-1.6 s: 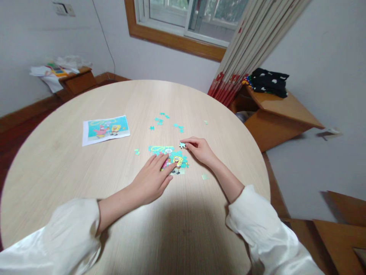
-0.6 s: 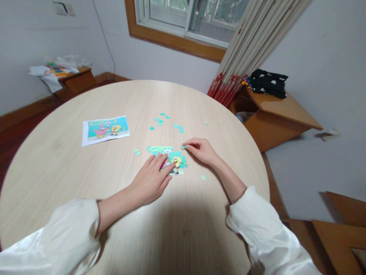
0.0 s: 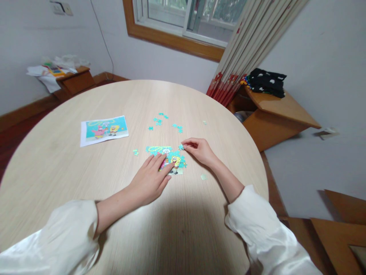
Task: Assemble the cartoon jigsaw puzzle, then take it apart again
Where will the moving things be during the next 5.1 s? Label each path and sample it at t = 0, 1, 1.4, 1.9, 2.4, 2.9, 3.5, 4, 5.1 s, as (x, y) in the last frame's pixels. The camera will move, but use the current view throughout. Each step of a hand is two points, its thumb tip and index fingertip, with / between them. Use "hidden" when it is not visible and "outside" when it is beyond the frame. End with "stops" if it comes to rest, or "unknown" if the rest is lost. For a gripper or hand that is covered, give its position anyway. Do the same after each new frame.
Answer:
left hand: (169, 175)/(174, 164) (169, 175)/(174, 164) (169, 175)/(174, 165) (169, 175)/(173, 165) (169, 175)/(173, 165) (169, 175)/(172, 164) (169, 176)/(172, 164) (172, 172)/(174, 160) (178, 168)/(178, 156)

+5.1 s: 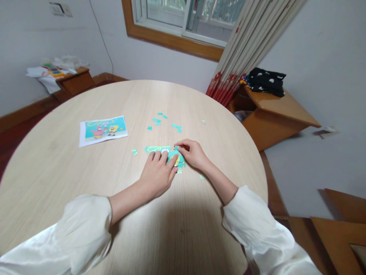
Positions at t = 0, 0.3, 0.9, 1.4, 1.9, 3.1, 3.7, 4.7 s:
turquoise puzzle piece: (176, 147) (176, 147) (175, 146) (176, 146) (176, 146) (178, 143) (178, 140) (174, 141)
left hand: (177, 167)/(177, 155) (177, 167)/(177, 155) (176, 167)/(176, 155) (176, 166)/(176, 155) (175, 167)/(176, 155) (175, 167)/(177, 157) (187, 201)/(187, 183) (186, 204)/(185, 182)
right hand: (178, 148)/(173, 147) (178, 148)/(172, 147) (177, 146)/(172, 145) (176, 146)/(174, 147) (176, 146)/(172, 148) (177, 142)/(176, 142) (177, 137)/(175, 137) (174, 141)/(172, 138)

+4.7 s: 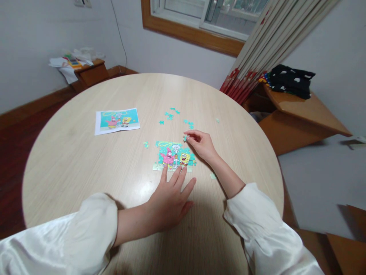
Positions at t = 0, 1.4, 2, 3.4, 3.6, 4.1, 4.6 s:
turquoise puzzle piece: (185, 137) (184, 141) (183, 142) (190, 138) (195, 137) (202, 148) (203, 147)
turquoise and yellow puzzle piece: (145, 144) (145, 144) (145, 144) (152, 150) (155, 151) (156, 145) (151, 139)
left hand: (193, 202)/(194, 180) (193, 202)/(194, 180) (144, 142)/(143, 139) (153, 151)/(152, 150) (154, 151)/(152, 151) (155, 146)/(155, 146) (152, 139)/(151, 138)
right hand: (185, 137)/(183, 134) (183, 138)/(180, 138) (184, 140)/(179, 140) (188, 135)/(185, 134) (194, 135)/(191, 134) (200, 145)/(197, 143) (202, 145)/(198, 144)

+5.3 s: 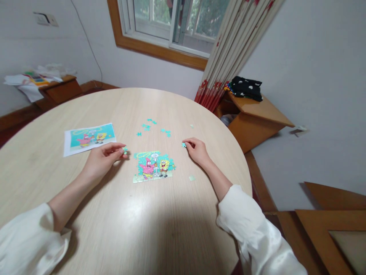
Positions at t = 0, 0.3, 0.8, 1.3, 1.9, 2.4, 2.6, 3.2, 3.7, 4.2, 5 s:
turquoise and yellow puzzle piece: (125, 150) (124, 148) (133, 144) (137, 152) (130, 146) stops
pale green puzzle piece: (192, 125) (192, 125) (192, 131) (195, 133) (196, 141) (196, 141) (196, 141) (196, 141) (196, 141) (196, 141) (198, 147)
pale green corner puzzle piece: (192, 178) (192, 178) (192, 178) (192, 178) (192, 178) (183, 174) (182, 173) (180, 175) (192, 168) (189, 173) (189, 173)
left hand: (127, 150)/(124, 147) (124, 148)/(126, 145) (127, 145)/(135, 143) (136, 153)/(143, 150) (165, 192)/(171, 177) (165, 191)/(172, 178) (165, 191)/(172, 178) (164, 191)/(170, 179) stops
right hand: (186, 142)/(182, 142) (193, 132)/(189, 128) (194, 133)/(189, 131) (194, 134)/(193, 131) (193, 165)/(195, 166) (184, 175)/(178, 174) (182, 175)/(178, 167) (179, 178)/(179, 174) (192, 170)/(193, 167) (189, 173)/(191, 169) (197, 147)/(198, 147)

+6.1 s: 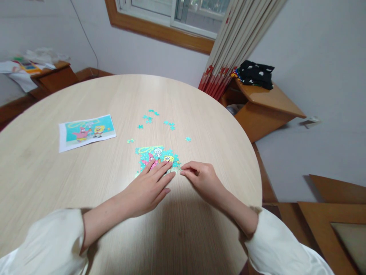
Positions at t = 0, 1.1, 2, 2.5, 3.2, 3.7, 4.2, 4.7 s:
pale green corner puzzle piece: (195, 170) (195, 170) (195, 170) (195, 170) (184, 170) stops
left hand: (168, 187)/(174, 175) (168, 187)/(174, 175) (171, 185)/(178, 171) (171, 184)/(179, 171) (171, 186)/(180, 172) (172, 185)/(181, 170) (174, 185)/(181, 170) (173, 184)/(180, 173)
right hand: (181, 170)/(180, 174) (181, 172)/(179, 175) (181, 173)/(176, 170) (199, 170)/(196, 162) (185, 171)/(182, 169) (182, 171)/(181, 170) (195, 149)/(191, 145) (189, 142)/(187, 139)

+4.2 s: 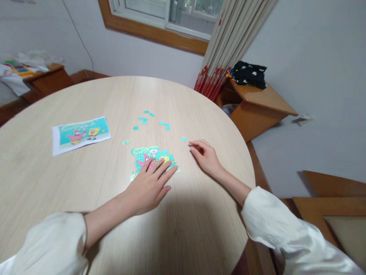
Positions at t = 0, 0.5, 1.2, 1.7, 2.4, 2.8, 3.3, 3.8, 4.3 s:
turquoise puzzle piece: (183, 139) (184, 140) (175, 160) (175, 160) (176, 143) (180, 141) (182, 141) (178, 141) (176, 142)
left hand: (170, 185)/(177, 169) (169, 184)/(177, 172) (166, 183)/(173, 173) (166, 183)/(173, 173) (170, 190)/(177, 180) (173, 192)/(177, 177) (173, 189)/(171, 186) (170, 187)/(171, 188) (168, 187)/(169, 187)
right hand: (190, 148)/(186, 145) (184, 142)/(183, 139) (174, 157)/(171, 161) (175, 158)/(173, 162) (176, 142)/(180, 139) (179, 140)/(177, 136) (181, 139)/(182, 138) (178, 141)/(179, 138) (177, 143)/(176, 140)

